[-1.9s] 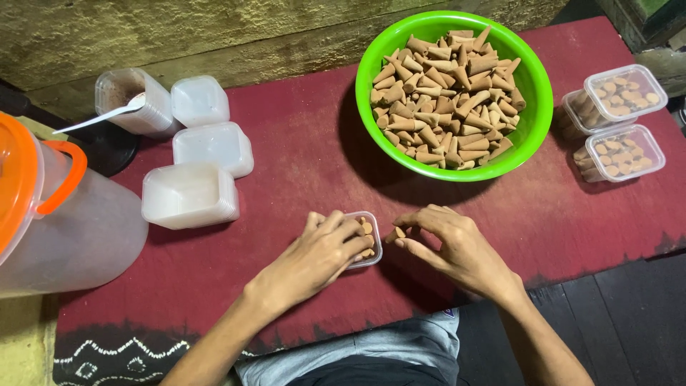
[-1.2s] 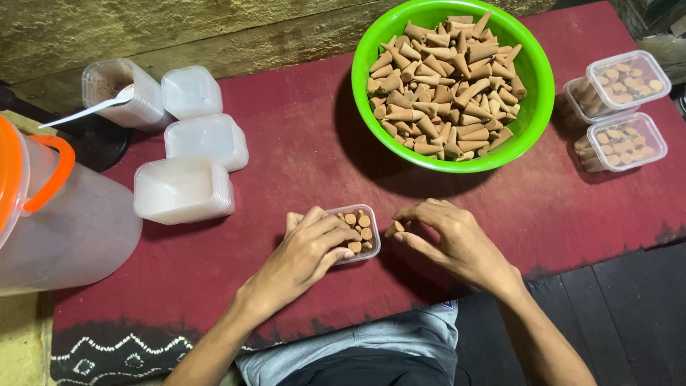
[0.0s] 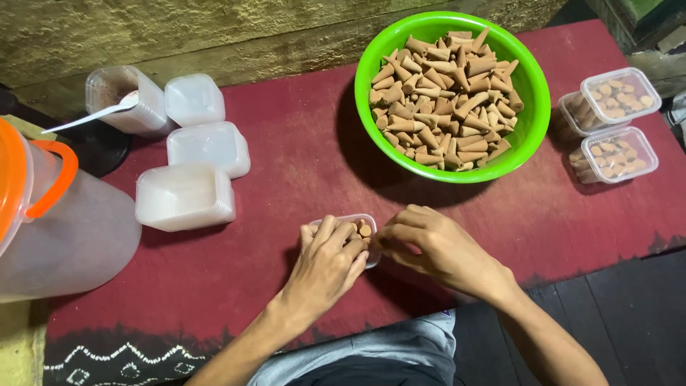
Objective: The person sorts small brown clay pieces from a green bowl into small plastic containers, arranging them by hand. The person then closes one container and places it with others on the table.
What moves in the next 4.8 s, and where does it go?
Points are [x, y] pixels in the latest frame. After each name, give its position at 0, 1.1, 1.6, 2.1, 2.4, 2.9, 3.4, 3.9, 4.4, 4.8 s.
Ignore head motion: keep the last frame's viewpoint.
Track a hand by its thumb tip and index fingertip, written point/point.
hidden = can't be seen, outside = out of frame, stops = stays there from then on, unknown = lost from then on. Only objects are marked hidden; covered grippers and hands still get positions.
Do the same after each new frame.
left hand: [368, 256]/[361, 256] [350, 256]/[352, 251] [357, 254]/[359, 247] [352, 260]/[350, 257] [340, 258]/[342, 247] [327, 269]/[326, 261] [337, 263]/[322, 255] [326, 265]/[323, 257] [323, 264]/[332, 249] [321, 262]/[313, 260]
right hand: [381, 253]/[377, 244] [371, 255]/[368, 245] [375, 240]/[380, 239] [377, 251]/[362, 231] [365, 257]/[374, 243] [362, 263]/[364, 260] [357, 265]/[360, 259] [355, 254]/[360, 250] stops

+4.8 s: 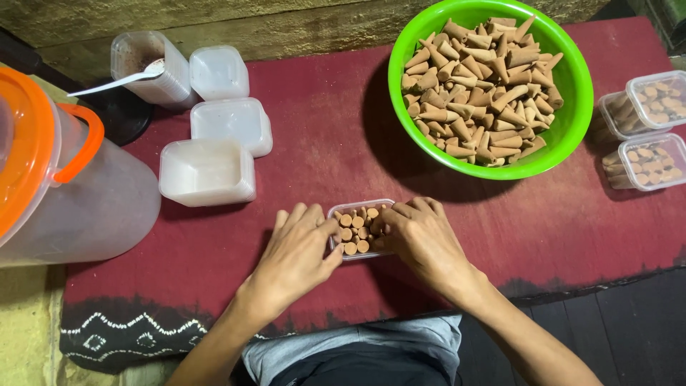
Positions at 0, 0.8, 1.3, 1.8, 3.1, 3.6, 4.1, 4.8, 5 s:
left hand: [341, 248]/[332, 245] [362, 249]/[357, 238] [370, 249]/[370, 234] [375, 246]/[366, 232] [350, 278]/[349, 248] [341, 264]/[339, 237] [351, 269]/[351, 222] [353, 258]/[349, 211] [350, 262]/[351, 214]
right hand: [381, 243]/[385, 236] [379, 249]/[387, 244] [385, 243]/[385, 238] [395, 241]/[402, 237] [368, 232]/[370, 227] [355, 230]/[356, 217] [368, 240]/[358, 219] [364, 248]/[363, 226] [362, 249]/[365, 228]

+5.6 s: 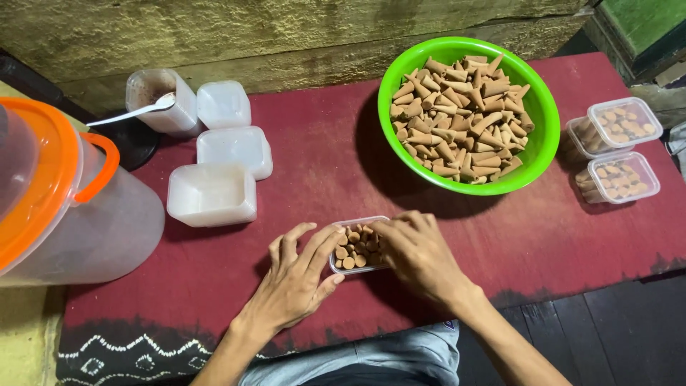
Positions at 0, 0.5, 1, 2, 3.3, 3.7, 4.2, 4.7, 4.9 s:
left hand: [341, 278]/[341, 232] [365, 282]/[362, 229] [375, 269]/[375, 217] [348, 287]/[348, 260] [356, 289]/[360, 266] [364, 286]/[362, 247] [350, 273]/[349, 243] [338, 263]/[342, 259] [346, 284]/[339, 264]
right hand: [386, 246]/[375, 221] [389, 245]/[371, 221] [394, 246]/[381, 229] [372, 250]/[362, 227] [378, 259]/[372, 243] [373, 263]/[367, 245] [375, 253]/[375, 234] [385, 240]/[395, 244] [383, 255]/[383, 244]

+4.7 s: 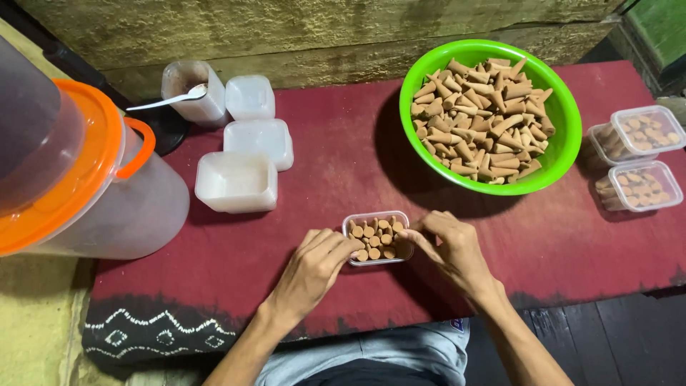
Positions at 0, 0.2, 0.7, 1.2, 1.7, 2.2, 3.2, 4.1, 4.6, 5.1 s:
clear rectangular plastic lid: [256, 142] [256, 142] [256, 142] [256, 142] [256, 142] [256, 141] [256, 130] [371, 177] [388, 227] [379, 238]
left hand: [355, 254]/[360, 251] [363, 275]/[356, 256] [368, 281]/[371, 254] [338, 251]/[345, 235] [197, 186]/[200, 178] [216, 117]/[218, 137] [217, 125]/[221, 124] [329, 181]/[336, 171] [345, 232]/[356, 221] [349, 249]/[350, 237]
right hand: [402, 235]/[412, 239] [400, 250]/[400, 238] [391, 248]/[389, 232] [393, 238]/[395, 233] [300, 152]/[306, 158] [288, 136]/[290, 141] [283, 129]/[282, 128] [411, 180]/[395, 176] [422, 219]/[411, 222] [407, 236]/[399, 220]

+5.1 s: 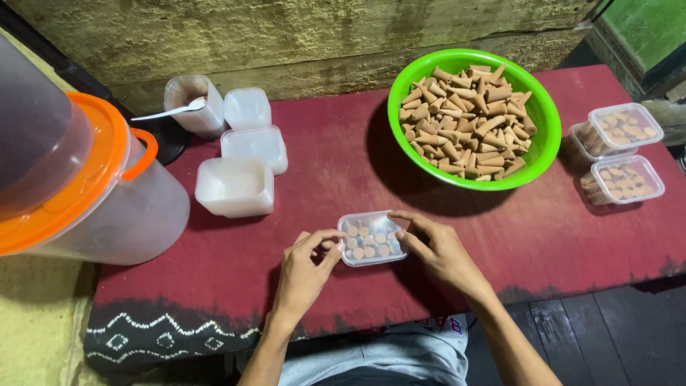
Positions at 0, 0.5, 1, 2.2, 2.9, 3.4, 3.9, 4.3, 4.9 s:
left hand: [342, 248]/[343, 236] [341, 217]/[336, 210] [358, 212]/[349, 221] [344, 214]/[335, 236] [341, 224]/[340, 246] [339, 236]/[342, 207] [347, 252]/[345, 209] [353, 273]/[347, 205] [372, 258]/[346, 208]
right hand: [397, 233]/[390, 219] [395, 210]/[396, 196] [372, 215]/[383, 220] [384, 213]/[394, 227] [393, 221]/[398, 237] [395, 234]/[388, 208] [389, 252]/[389, 223] [383, 262]/[391, 204] [380, 258]/[389, 208]

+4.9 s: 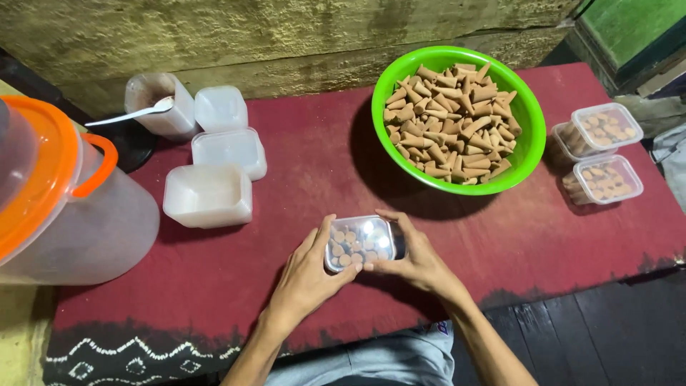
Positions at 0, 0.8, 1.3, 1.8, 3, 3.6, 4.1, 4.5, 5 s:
left hand: [359, 267]/[331, 214] [337, 274]/[332, 220] [333, 239]/[335, 216] [341, 221]/[334, 221] [325, 231]/[330, 222] [345, 276]/[331, 226] [346, 275]/[332, 227] [373, 273]/[332, 225] [349, 280]/[331, 223]
right hand: [368, 267]/[376, 213] [387, 263]/[374, 211] [380, 227]/[373, 215] [353, 227]/[374, 228] [382, 221]/[392, 247] [383, 219]/[393, 234] [370, 275]/[390, 216] [389, 271]/[385, 217] [399, 256]/[385, 224]

